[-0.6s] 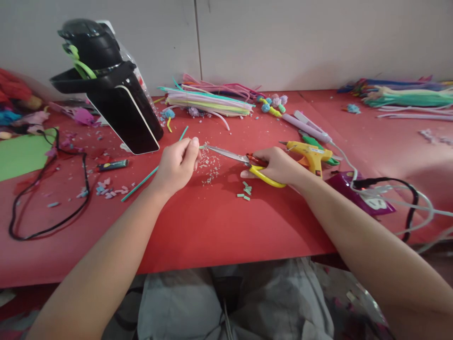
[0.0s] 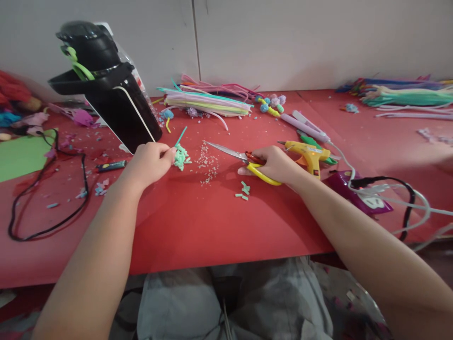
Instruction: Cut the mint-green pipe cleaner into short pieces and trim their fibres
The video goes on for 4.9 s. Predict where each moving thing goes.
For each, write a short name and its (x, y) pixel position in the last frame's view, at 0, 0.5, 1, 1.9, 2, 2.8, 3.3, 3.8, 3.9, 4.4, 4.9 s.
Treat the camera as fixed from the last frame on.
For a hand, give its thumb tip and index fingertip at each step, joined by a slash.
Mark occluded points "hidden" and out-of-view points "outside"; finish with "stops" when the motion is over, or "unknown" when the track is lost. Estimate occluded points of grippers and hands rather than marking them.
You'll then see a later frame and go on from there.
yellow-handled scissors: (245, 158) (245, 153) (244, 151) (245, 146) (246, 146) (247, 143) (245, 148) (245, 147) (244, 147) (249, 148) (244, 159)
short mint-green pipe cleaner piece: hidden hidden (243, 194) (233, 167) (233, 167) (233, 166) (233, 168) (233, 166) (233, 166) (209, 151) (199, 147)
left hand: (176, 149)/(170, 165) (219, 175)/(218, 176) (239, 191)/(237, 194) (227, 166)/(225, 170) (227, 166)/(225, 170) (229, 169)/(227, 172) (229, 169)/(227, 171) (230, 167)/(228, 175) (230, 166)/(226, 176) (207, 150)/(206, 158) (196, 144)/(191, 158)
right hand: (237, 173)/(262, 167) (236, 167)/(263, 163) (235, 166)/(262, 162) (230, 168)/(239, 178) (230, 168)/(240, 178) (232, 166)/(241, 172) (231, 169)/(244, 175) (229, 170)/(243, 175) (227, 171)/(243, 175) (236, 164)/(263, 162) (237, 175)/(263, 168)

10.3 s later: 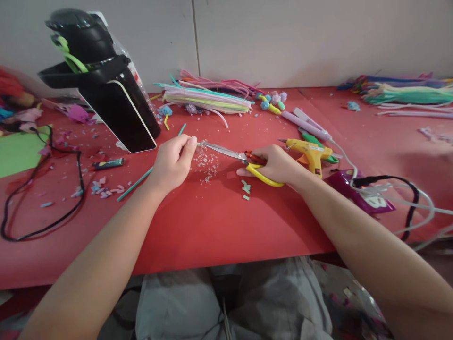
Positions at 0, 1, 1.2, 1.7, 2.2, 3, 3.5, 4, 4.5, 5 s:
right hand: (236, 175)/(263, 166) (236, 174)/(263, 166) (237, 174)/(264, 166) (236, 174)/(264, 166) (237, 175)/(264, 166) (237, 173)/(264, 165) (237, 175)/(264, 166) (237, 174)/(264, 165) (236, 172)/(264, 166) (239, 165)/(265, 162)

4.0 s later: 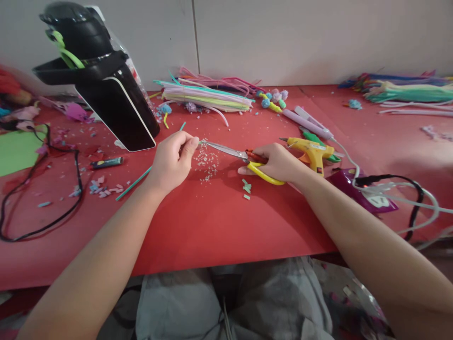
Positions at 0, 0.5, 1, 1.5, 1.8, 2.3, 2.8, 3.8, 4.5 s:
right hand: (237, 173)/(265, 164) (237, 172)/(265, 165) (240, 164)/(266, 160) (238, 165)/(262, 161) (239, 166)/(258, 162) (240, 165)/(262, 162) (240, 165)/(263, 162) (237, 166)/(263, 162) (236, 167)/(262, 163)

